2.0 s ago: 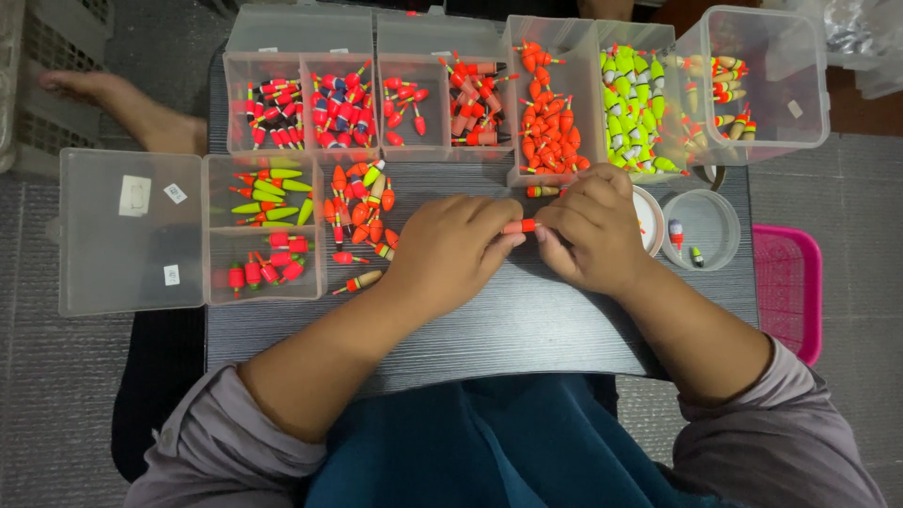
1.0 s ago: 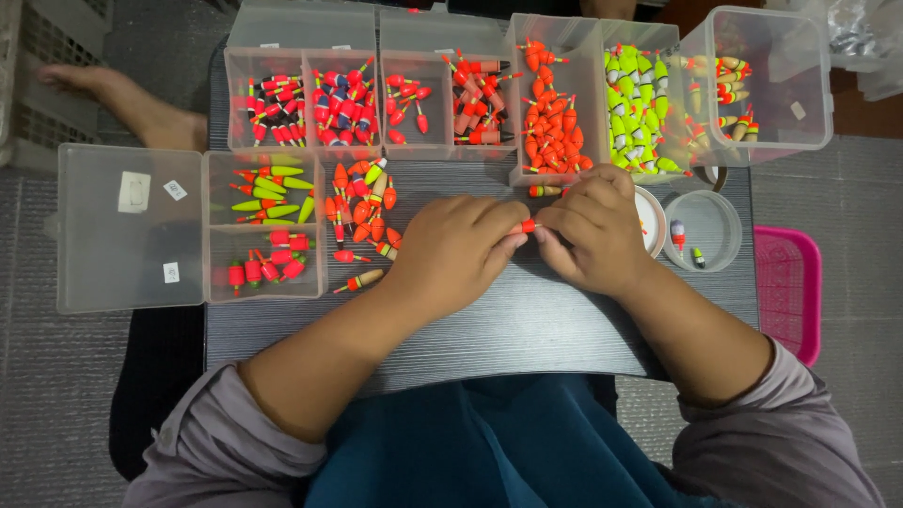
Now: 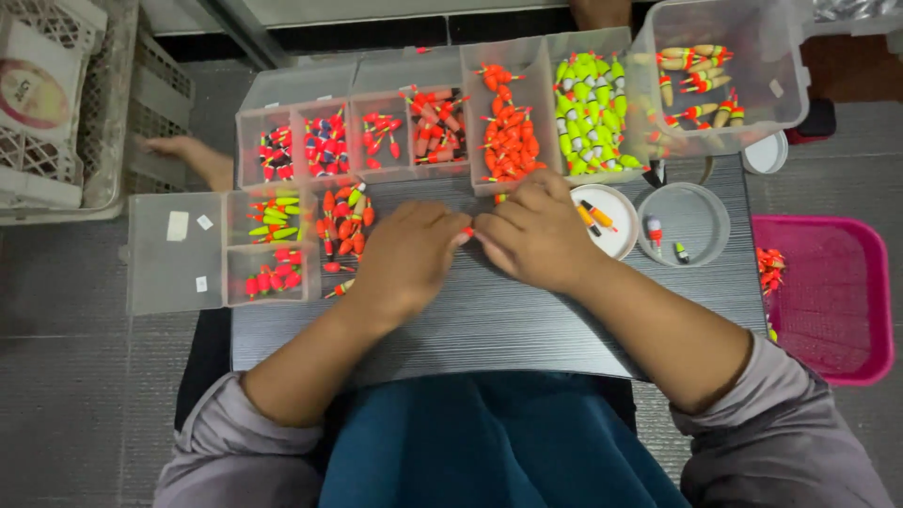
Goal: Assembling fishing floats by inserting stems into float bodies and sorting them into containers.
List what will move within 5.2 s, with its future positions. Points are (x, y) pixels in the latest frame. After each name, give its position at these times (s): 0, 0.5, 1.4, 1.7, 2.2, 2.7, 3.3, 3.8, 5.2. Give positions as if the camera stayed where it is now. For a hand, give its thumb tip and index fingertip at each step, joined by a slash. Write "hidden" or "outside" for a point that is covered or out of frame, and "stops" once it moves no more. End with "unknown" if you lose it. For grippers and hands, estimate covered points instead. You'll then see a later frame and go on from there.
red and pink cylindrical float: (467, 233) (429, 120) hidden hidden hidden hidden hidden hidden hidden
tan float with orange top: (341, 288) hidden hidden hidden (461, 240) (477, 222) (478, 228) stops
left hand: (462, 235)/(465, 224) (426, 138)/(420, 123) (360, 305)/(359, 269) (364, 291)/(367, 267) (468, 251)/(452, 194) (455, 229)/(463, 240) stops
right hand: (476, 232)/(477, 216) (481, 216)/(480, 195) (475, 226)/(476, 211) (476, 231)/(475, 217) (466, 244)/(463, 228) (480, 220)/(477, 207) (468, 235)/(478, 214) (468, 234)/(481, 215) (476, 240)/(486, 218)

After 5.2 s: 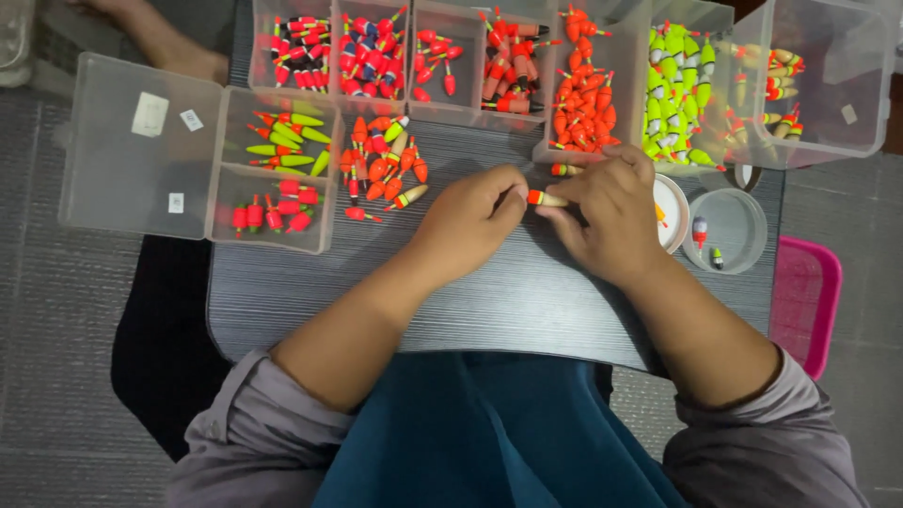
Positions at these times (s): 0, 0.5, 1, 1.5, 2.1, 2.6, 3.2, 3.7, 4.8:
tan float with orange top: (545, 199) (545, 199) (546, 199) (546, 199) (547, 202) (550, 200) (550, 201) (792, 99) hidden
left hand: (517, 191)/(519, 208) (521, 193)/(523, 210) (519, 192)/(523, 211) (518, 193)/(522, 212) (519, 194)/(523, 213) (520, 193)/(524, 212) (521, 192)/(524, 211) (66, 394)/(48, 404) (189, 40)/outside
right hand: (534, 206)/(551, 183) (533, 206)/(548, 185) (532, 209)/(553, 187) (534, 206)/(552, 185) (534, 211)/(552, 187) (533, 212)/(553, 185) (537, 208)/(551, 184) (771, 113)/(793, 109) (753, 108)/(775, 64)

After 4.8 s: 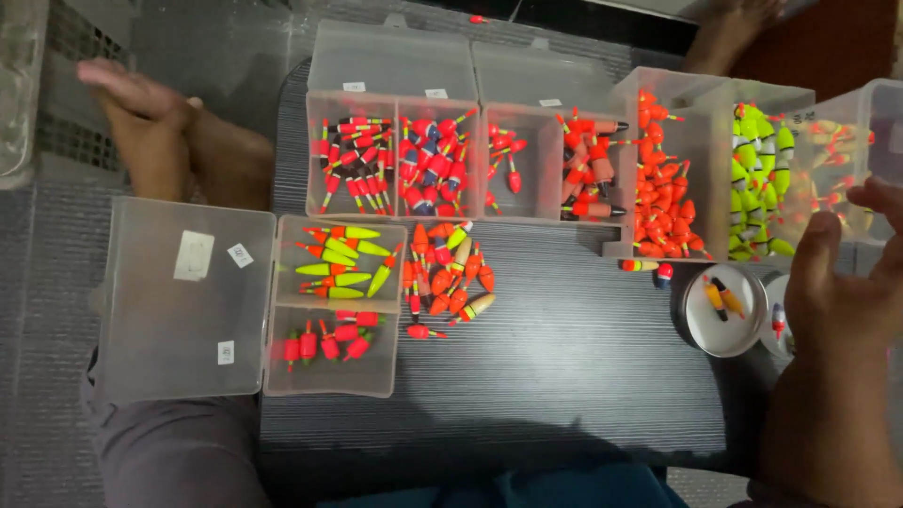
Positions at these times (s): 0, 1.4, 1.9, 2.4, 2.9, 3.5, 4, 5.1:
tan float with orange and yellow bands: (476, 306) (476, 306) (476, 306) (476, 306) (476, 306) (475, 308) hidden (580, 328)
left hand: (186, 108)/(115, 67) (180, 113)/(123, 94) (183, 120)/(130, 87) (187, 123)/(145, 109) (126, 192)/(119, 189) outside outside (645, 470)/(629, 402)
right hand: (834, 224)/(871, 190) (810, 220)/(845, 194) (801, 225)/(836, 199) (796, 216)/(837, 194) (782, 244)/(825, 219) (505, 392)/(491, 355) (509, 389)/(486, 337) (607, 356)/(615, 344)

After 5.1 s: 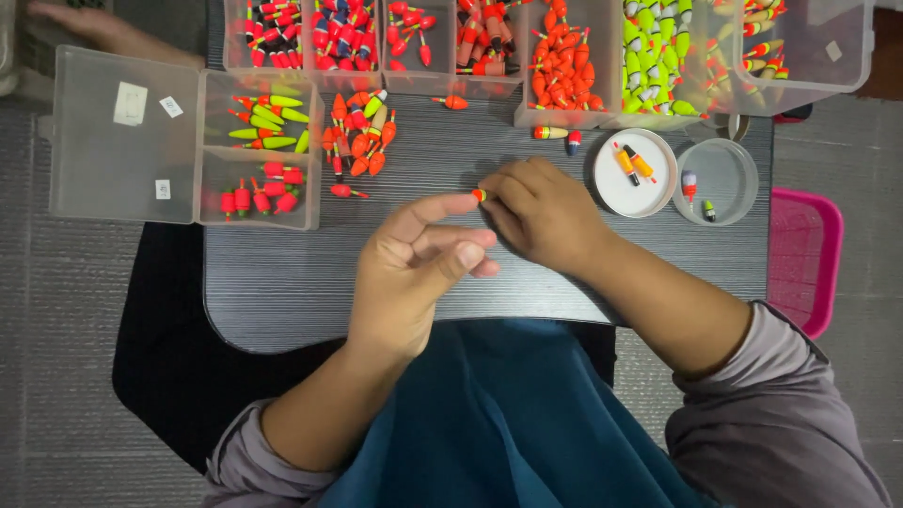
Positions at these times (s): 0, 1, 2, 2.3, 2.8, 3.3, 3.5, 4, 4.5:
tan float with orange and yellow bands: (481, 195) (477, 197) (478, 173) (493, 171) (497, 169) (497, 167) (498, 168) (496, 169) (493, 179)
left hand: (473, 252)/(469, 204) (461, 209)/(459, 186) (449, 188)/(448, 185) (444, 191)/(449, 184) (431, 177)/(447, 176) (432, 179)/(446, 174) (432, 180)/(447, 173) (431, 178)/(446, 176) (446, 195)/(460, 182)
right hand: (489, 203)/(486, 182) (487, 199)/(476, 181) (474, 186)/(483, 174) (482, 184)/(487, 174) (483, 178)/(486, 175) (483, 174)/(484, 174) (483, 175)/(487, 176) (484, 176)/(487, 178) (479, 194)/(493, 173)

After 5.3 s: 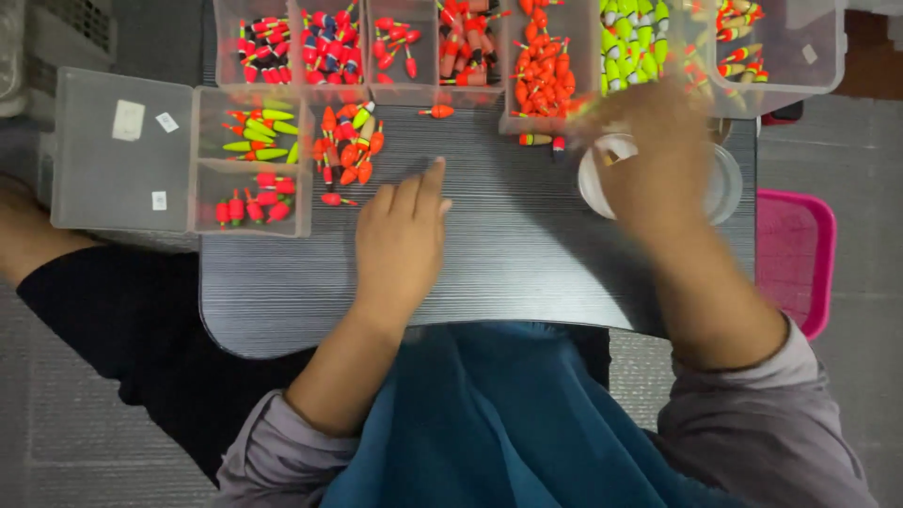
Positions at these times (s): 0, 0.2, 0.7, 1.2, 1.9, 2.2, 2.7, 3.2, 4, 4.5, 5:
tan float with orange and yellow bands: (581, 109) (766, 37) hidden hidden hidden hidden hidden hidden hidden hidden hidden
orange teardrop float: (440, 110) (440, 110) (448, 128) (500, 183) (503, 180) (504, 179) (503, 180) (504, 180) (504, 179) (511, 187) (558, 124)
left hand: (447, 205)/(438, 160) (434, 201)/(412, 146) (426, 150)/(427, 129) (478, 183)/(470, 172) (478, 188)/(471, 176) (479, 186)/(472, 177) (480, 187)/(476, 174) (480, 187)/(473, 179) (479, 188)/(472, 180) (489, 193)/(492, 180) (494, 188)/(492, 148)
right hand: (597, 148)/(597, 125) (753, 53)/(774, 39) (646, 119)/(659, 79) (517, 188)/(508, 167) (513, 179)/(519, 163) (512, 182)/(515, 163) (512, 180)/(521, 168) (509, 184)/(515, 162) (512, 178)/(521, 165) (512, 197)/(519, 170) (549, 143)/(562, 112)

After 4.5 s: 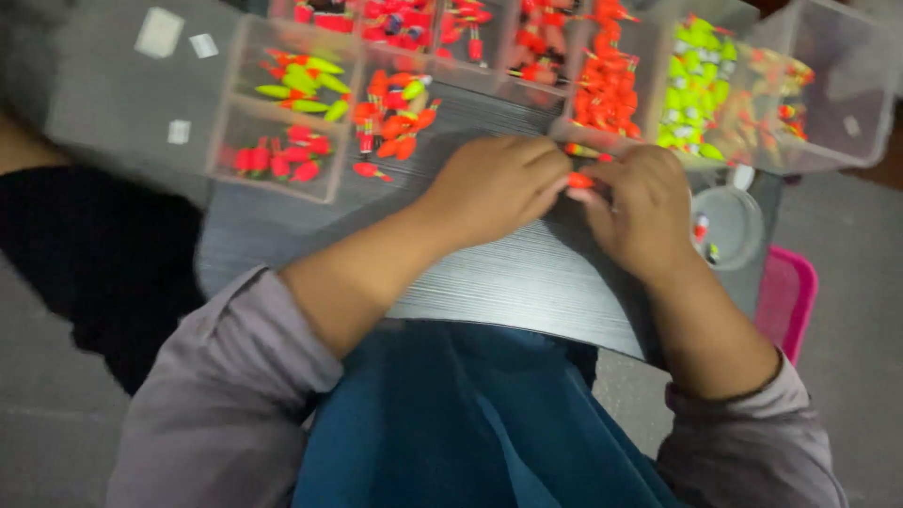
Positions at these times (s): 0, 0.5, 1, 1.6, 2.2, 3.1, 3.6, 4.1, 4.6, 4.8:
orange teardrop float: (580, 181) (644, 128) hidden hidden hidden hidden hidden hidden hidden hidden
orange teardrop float: (425, 119) (425, 119) hidden hidden hidden (585, 194) (577, 186) (580, 180) (576, 182) hidden
left hand: (559, 181)/(562, 170) (564, 178)/(571, 138) (484, 132)/(487, 120) (531, 150)/(536, 152) (569, 191)/(621, 172) (590, 200)/(591, 171) (583, 190)/(574, 166) (587, 186)/(581, 155) (574, 181)/(573, 158) (565, 174)/(567, 150)
right hand: (572, 192)/(585, 168) (630, 145)/(651, 118) (589, 179)/(602, 156) (567, 198)/(578, 167) (586, 196)/(585, 190) (585, 195)/(585, 195) (585, 189)/(582, 188) (583, 186)/(582, 183) (580, 185)/(578, 177) (580, 182)/(580, 175)

